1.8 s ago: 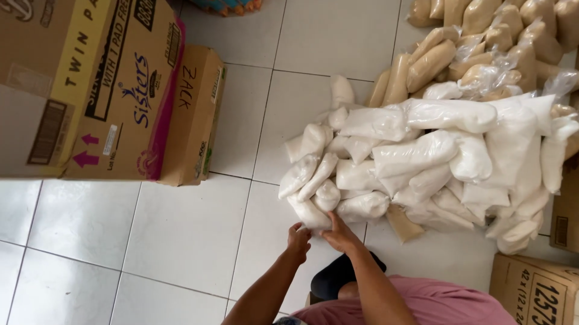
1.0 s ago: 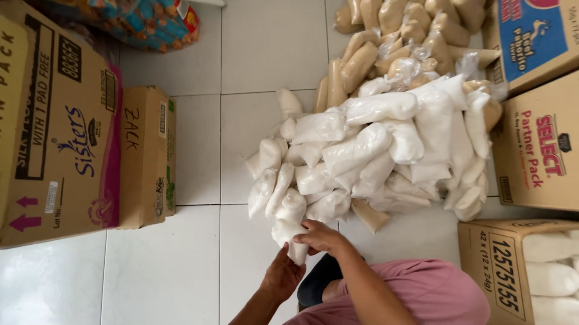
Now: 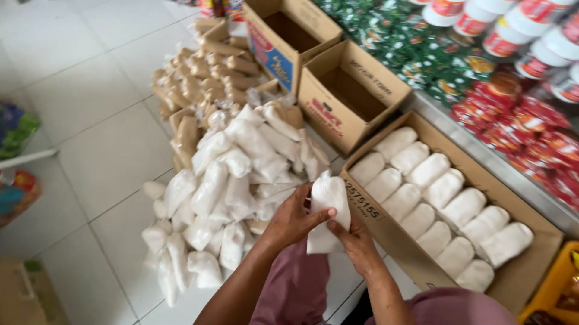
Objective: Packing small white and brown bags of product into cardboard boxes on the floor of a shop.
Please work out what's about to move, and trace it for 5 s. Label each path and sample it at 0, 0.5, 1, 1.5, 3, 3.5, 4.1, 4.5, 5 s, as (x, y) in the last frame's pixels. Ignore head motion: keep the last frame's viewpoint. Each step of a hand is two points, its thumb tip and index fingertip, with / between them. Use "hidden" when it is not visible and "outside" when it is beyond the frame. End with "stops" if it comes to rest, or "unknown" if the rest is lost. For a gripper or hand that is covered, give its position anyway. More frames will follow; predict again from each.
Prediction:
small white bag: (328, 212) (383, 233) (449, 207) (433, 214) (422, 220) stops
small white bag: (210, 187) (210, 187) (210, 187) (210, 187) (210, 187) (210, 187) (218, 188) (240, 200) (310, 185)
left hand: (335, 212)/(318, 186) (409, 216)/(396, 204) (443, 217)/(435, 199) (424, 222)/(424, 200) (320, 168)/(320, 158) (185, 205)/(179, 196) (208, 210)/(209, 208) (229, 194)/(233, 194) (301, 158)/(309, 161)
right hand: (330, 221)/(325, 210) (383, 250)/(382, 238) (442, 229)/(452, 212) (427, 227)/(434, 222) (379, 182)/(384, 179) (225, 200)/(224, 197) (221, 198)/(230, 199) (244, 208)/(244, 201) (319, 203)/(319, 187)

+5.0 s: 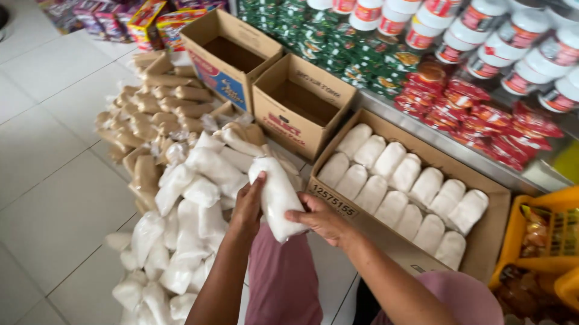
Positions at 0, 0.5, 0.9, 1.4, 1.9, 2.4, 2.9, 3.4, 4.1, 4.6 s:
small white bag: (277, 199) (413, 175) (426, 209) (409, 219) (410, 217) (406, 226) stops
small white bag: hidden hidden hidden hidden hidden (281, 186) (281, 186) (272, 185) (288, 216) (327, 238)
left hand: (261, 174)/(270, 176) (417, 171)/(403, 159) (427, 218)/(420, 195) (406, 222)/(404, 202) (410, 231)/(402, 222) (344, 215)/(344, 211) (290, 238)/(291, 235) (281, 227)/(282, 225) (271, 216)/(283, 222) (324, 245)/(320, 237)
right hand: (286, 212)/(284, 198) (426, 194)/(418, 177) (429, 225)/(427, 216) (408, 228)/(410, 227) (407, 236)/(415, 239) (383, 204)/(387, 209) (288, 195)/(289, 203) (279, 187)/(271, 191) (294, 221)/(294, 224) (338, 231)/(335, 232)

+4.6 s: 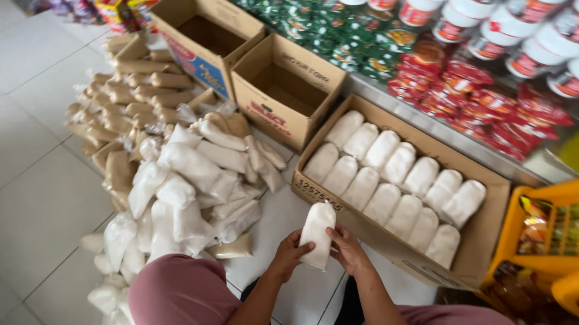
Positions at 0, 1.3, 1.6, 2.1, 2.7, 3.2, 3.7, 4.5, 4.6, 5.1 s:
small white bag: (318, 235) (449, 219) (436, 229) (427, 229) (425, 230) (433, 237) stops
small white bag: (237, 221) (237, 221) (237, 221) (237, 221) (237, 221) (237, 221) (237, 221) (244, 232) (244, 231) (284, 244)
left hand: (313, 242)/(311, 232) (445, 227)/(439, 205) (426, 235)/(429, 215) (428, 235)/(426, 218) (412, 226)/(417, 219) (317, 230)/(321, 225) (274, 233)/(269, 229) (265, 240)/(259, 241) (263, 240)/(260, 242) (261, 240)/(270, 242)
right hand: (329, 228)/(327, 225) (456, 232)/(470, 213) (442, 241)/(454, 224) (428, 241)/(440, 230) (423, 231)/(430, 224) (355, 209)/(353, 198) (267, 218)/(271, 208) (252, 228)/(258, 223) (254, 229)/(261, 226) (295, 245)/(299, 252)

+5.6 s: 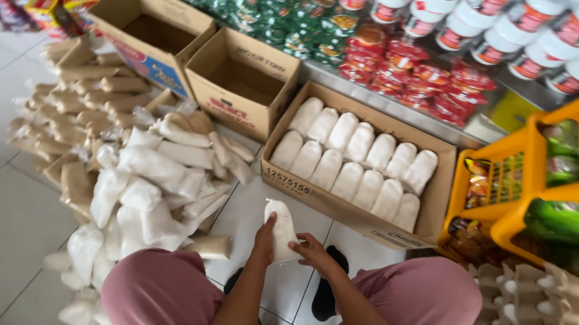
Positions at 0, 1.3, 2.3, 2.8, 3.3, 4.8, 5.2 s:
small white bag: (282, 231) (438, 185) (423, 223) stops
small white bag: (156, 226) (156, 226) (156, 226) (156, 226) (156, 226) (185, 228) (245, 233)
left hand: (277, 218)/(282, 223) (433, 204)/(424, 173) (419, 218)/(420, 209) (395, 208)/(402, 205) (323, 216)/(328, 209) (180, 237)/(178, 238) (242, 246)/(242, 246)
right hand: (291, 242)/(295, 238) (444, 199)/(444, 189) (425, 184)/(427, 180) (427, 184)/(425, 178) (390, 175)/(394, 170) (203, 231)/(201, 233) (258, 230)/(252, 238)

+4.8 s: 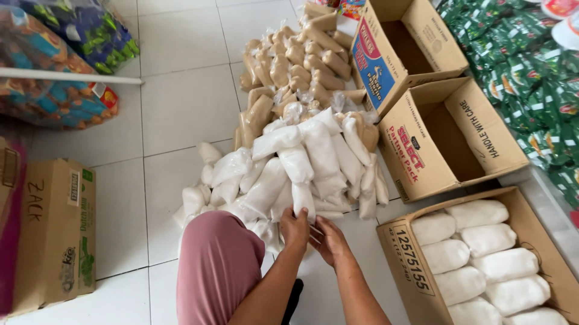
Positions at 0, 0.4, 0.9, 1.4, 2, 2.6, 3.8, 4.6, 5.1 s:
small white bag: (303, 200) (351, 255) outside outside outside (491, 278) (509, 206) (491, 214) (491, 214)
small white bag: (319, 149) (319, 149) (319, 149) (319, 149) (319, 149) (319, 149) (319, 149) (319, 149) (321, 165)
left hand: (304, 208)/(299, 207) (342, 262)/(339, 259) outside outside outside (474, 307)/(481, 267) (484, 228)/(499, 222) (331, 194)/(316, 190) (326, 193)/(322, 198)
right hand: (320, 218)/(315, 217) (368, 263)/(353, 261) outside/(411, 313) outside/(422, 320) outside (480, 310)/(489, 283) (488, 220)/(512, 218) (376, 211)/(376, 207) (331, 180)/(341, 173)

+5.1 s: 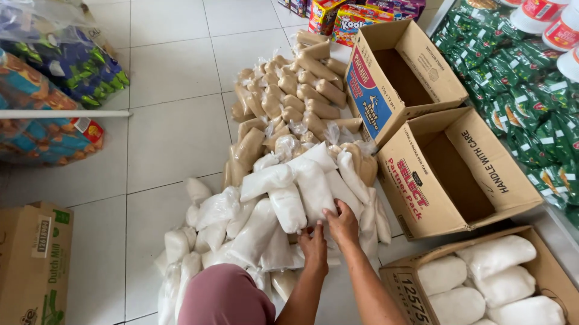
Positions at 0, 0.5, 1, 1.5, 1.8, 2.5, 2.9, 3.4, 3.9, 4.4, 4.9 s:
small white bag: (314, 190) (335, 227) (367, 314) outside outside outside outside outside outside outside (513, 299)
left hand: (320, 223)/(316, 227) (333, 247)/(334, 248) outside/(361, 324) outside outside outside outside outside outside outside (493, 304)/(498, 288)
right hand: (326, 208)/(337, 199) (345, 253)/(345, 246) outside outside outside outside outside outside outside outside outside/(510, 312)

